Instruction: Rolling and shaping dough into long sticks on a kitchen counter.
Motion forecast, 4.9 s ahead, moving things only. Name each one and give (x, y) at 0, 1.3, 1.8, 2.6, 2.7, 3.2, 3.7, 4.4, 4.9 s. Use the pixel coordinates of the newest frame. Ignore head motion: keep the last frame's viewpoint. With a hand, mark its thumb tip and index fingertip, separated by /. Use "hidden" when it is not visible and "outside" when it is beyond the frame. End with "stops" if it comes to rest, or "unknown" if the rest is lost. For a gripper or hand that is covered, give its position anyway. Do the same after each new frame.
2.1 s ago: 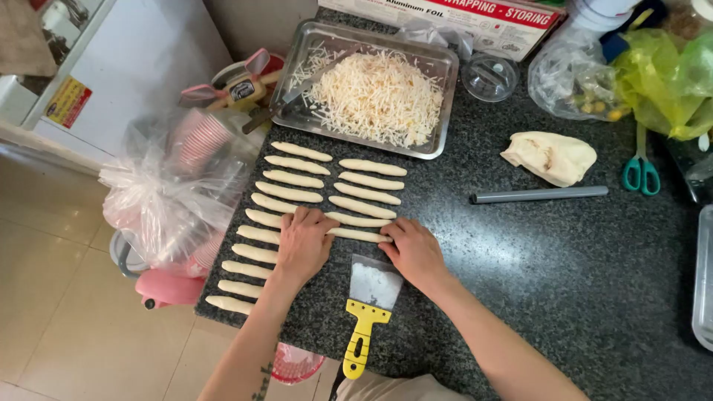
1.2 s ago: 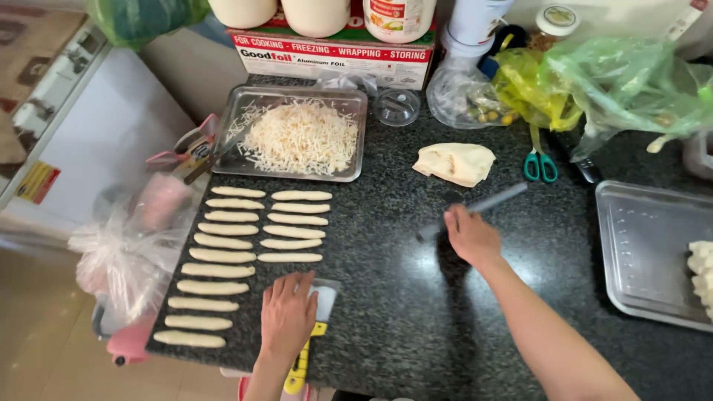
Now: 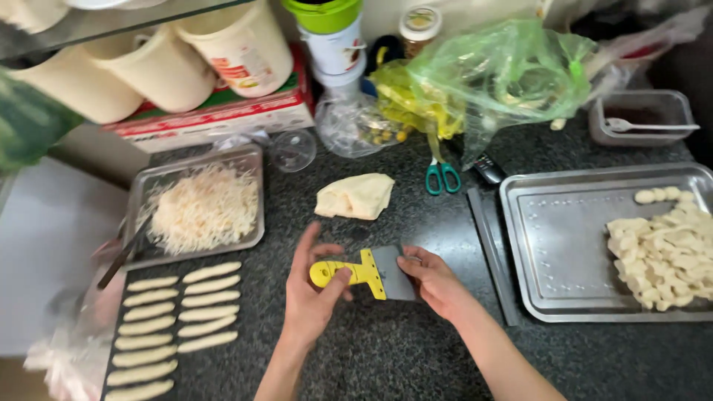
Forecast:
yellow-handled scraper: (365, 274) (369, 168) (368, 166) (373, 206) (379, 205) (306, 259) (339, 295) (396, 272) (374, 292)
small dough chunk: hidden hidden (388, 197) (386, 212) (387, 213) (397, 261) (381, 269) (392, 269) (400, 268)
left hand: (346, 275)/(315, 226) (376, 173)/(368, 181) (378, 173)/(371, 177) (372, 212)/(369, 208) (377, 210)/(376, 205) (329, 258)/(323, 249) (354, 306)/(343, 302) (394, 276)/(386, 270) (374, 307)/(371, 297)
right hand: (402, 262)/(398, 253) (374, 200)/(383, 180) (380, 202)/(395, 194) (372, 219)/(388, 200) (375, 219)/(387, 199) (396, 263)/(400, 267) (386, 290)/(388, 258) (388, 273)/(388, 264) (400, 285)/(405, 256)

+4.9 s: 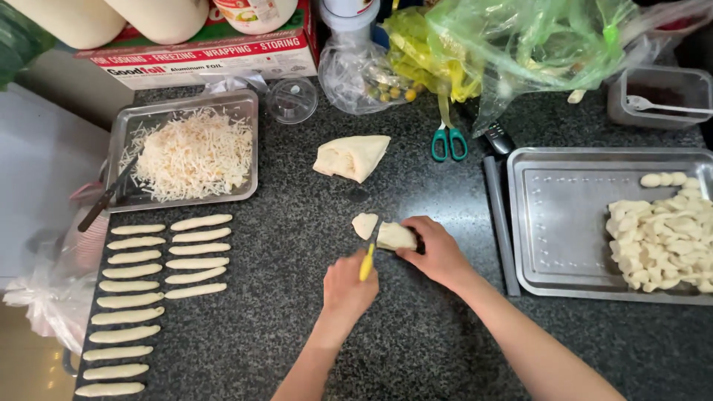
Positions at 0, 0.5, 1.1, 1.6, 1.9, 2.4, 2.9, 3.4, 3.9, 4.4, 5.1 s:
yellow-handled scraper: (369, 257) (402, 251) (330, 303) (244, 347) (238, 362) stops
dough portion: (364, 225) (364, 225) (364, 225) (364, 225) (364, 225) (364, 225) (387, 244) (383, 243) (277, 252) (319, 255) (347, 262)
small oblong dough piece: hidden (387, 233) (383, 238) (383, 238) (351, 238) (416, 224) (454, 216) (451, 201) stops
small dough chunk: (397, 236) (413, 225) (432, 213) (425, 160) stops
left hand: (368, 271)/(366, 262) (401, 258)/(396, 246) (342, 314)/(331, 300) (246, 357)/(253, 350) (242, 373)/(261, 384) (320, 306)/(317, 301) (382, 252)/(369, 230) (379, 260)/(378, 235) (230, 247)/(259, 258) (297, 267)/(311, 259) (318, 240)/(360, 254)
right hand: (396, 252)/(403, 224) (397, 254)/(402, 239) (431, 225)/(431, 197) (367, 213)/(364, 190) (355, 243)/(357, 230) (418, 216)/(417, 214) (445, 231)/(458, 208) (393, 252)/(400, 233) (278, 254)/(296, 240) (323, 229)/(312, 269) (348, 246)/(353, 269)

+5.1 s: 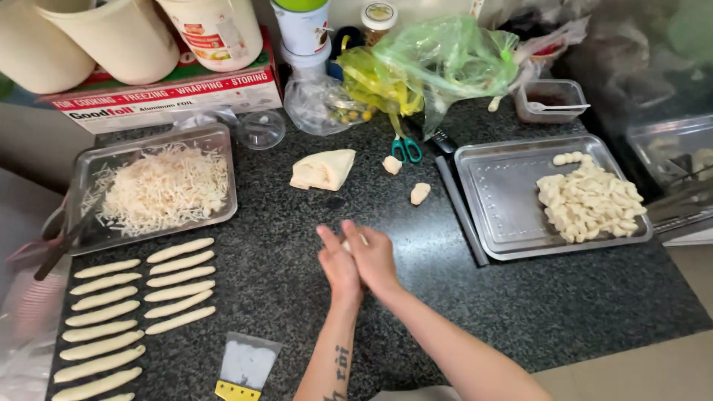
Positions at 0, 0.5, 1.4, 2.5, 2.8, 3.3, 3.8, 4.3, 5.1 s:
gray rolling pin: (461, 211) (461, 199) (355, 240) (359, 268) (361, 279) (352, 249) (345, 223) (324, 209) (317, 214)
dough portion: (351, 243) (329, 204) (359, 255) (359, 255) (359, 255) (359, 255) (359, 255) (359, 255) (364, 250)
left hand: (325, 225)/(361, 237) (339, 220)/(337, 202) (324, 252)/(335, 227) (347, 262)/(337, 239) (349, 288)/(345, 261) (342, 239)/(330, 216) (325, 187)/(310, 163) (311, 239)/(310, 212) (360, 259)/(356, 241)
right hand: (356, 218)/(359, 244) (451, 226)/(469, 203) (373, 248)/(372, 231) (373, 247)/(376, 225) (381, 274)/(384, 248) (370, 229)/(376, 207) (354, 183)/(364, 154) (384, 246)/(381, 230) (371, 251)/(362, 237)

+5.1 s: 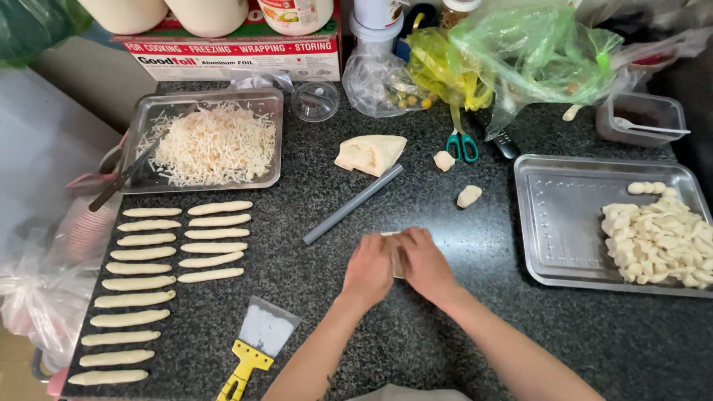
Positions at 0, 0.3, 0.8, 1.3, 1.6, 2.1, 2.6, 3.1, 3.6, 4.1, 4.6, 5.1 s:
dough portion: (394, 252) (394, 245) (392, 252) (390, 255) (388, 259) (382, 263) (384, 266) (386, 264) (383, 267) (377, 268) (385, 276) (388, 290)
left hand: (387, 260)/(387, 240) (392, 277)/(391, 249) (392, 285)/(393, 255) (388, 288)/(389, 259) (385, 287)/(386, 261) (386, 291)/(385, 268) (384, 297)/(384, 271) (384, 297)/(386, 270) (381, 297)/(382, 269) (381, 298)/(381, 271) (381, 306)/(382, 282) (379, 276)/(368, 251)
right hand: (402, 254)/(394, 237) (398, 279)/(390, 253) (401, 287)/(393, 262) (397, 291)/(390, 269) (401, 283)/(394, 267) (398, 290)/(390, 273) (397, 300)/(388, 278) (394, 299)/(388, 276) (395, 299)/(387, 273) (394, 299)/(386, 274) (393, 316)/(386, 288) (369, 282)/(370, 249)

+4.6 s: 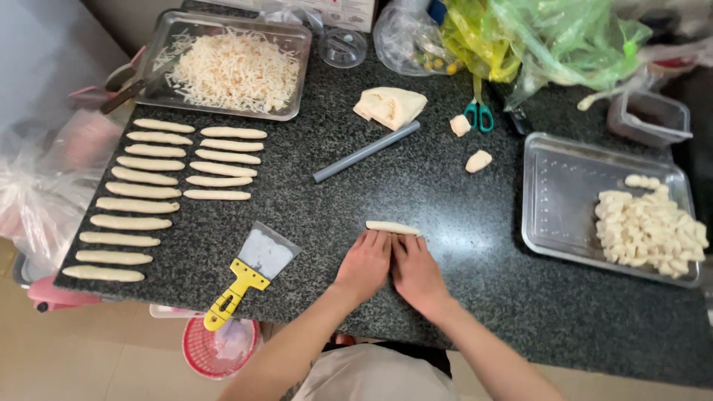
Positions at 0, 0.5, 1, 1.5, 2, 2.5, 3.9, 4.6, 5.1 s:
dough portion: (392, 227) (394, 241) (395, 256) (397, 272) (400, 221) hidden hidden hidden (416, 264)
left hand: (384, 255)/(388, 233) (388, 224)/(380, 200) (395, 191)/(384, 166) (405, 323)/(395, 276) (410, 192)/(410, 166) (408, 219)/(407, 190) (407, 248)/(413, 220) (410, 251)/(411, 223) (407, 285)/(409, 244)
right hand: (394, 266)/(391, 240) (377, 230)/(382, 200) (394, 193)/(414, 172) (385, 309)/(396, 273) (403, 186)/(414, 168) (403, 224)/(418, 196) (404, 252)/(412, 224) (402, 256)/(411, 227) (416, 290)/(435, 247)

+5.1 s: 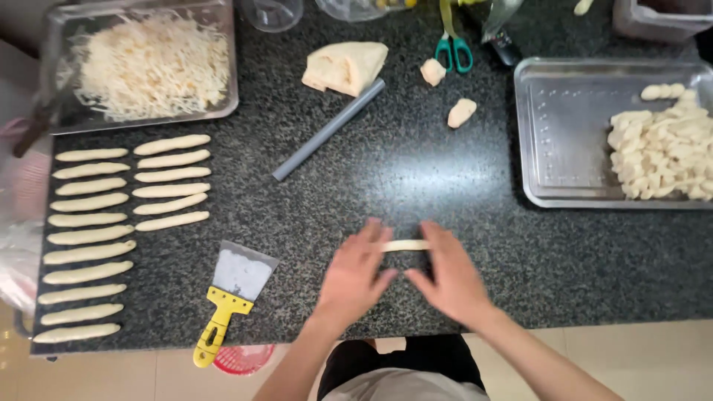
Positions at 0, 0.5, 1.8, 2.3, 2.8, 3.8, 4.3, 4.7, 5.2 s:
dough portion: (403, 245) (402, 249) (180, 223) (184, 230) stops
small oblong dough piece: (461, 113) (461, 113) (461, 113) (461, 113) (461, 113) (424, 146) (410, 152) (431, 137) (408, 147)
left hand: (395, 272)/(390, 229) (380, 258)/(381, 249) (149, 235)/(149, 226) (139, 250)/(133, 227) (218, 267)/(212, 246) (422, 120)/(427, 148) (405, 125)/(406, 149) (430, 138)/(427, 155) (379, 134)/(406, 153)
right hand: (408, 272)/(422, 223) (422, 260)/(422, 245) (213, 225)/(212, 211) (243, 204)/(244, 187) (473, 124)/(483, 97) (425, 158)/(424, 145) (430, 153)/(422, 147) (452, 112)/(446, 158) (395, 136)/(416, 169)

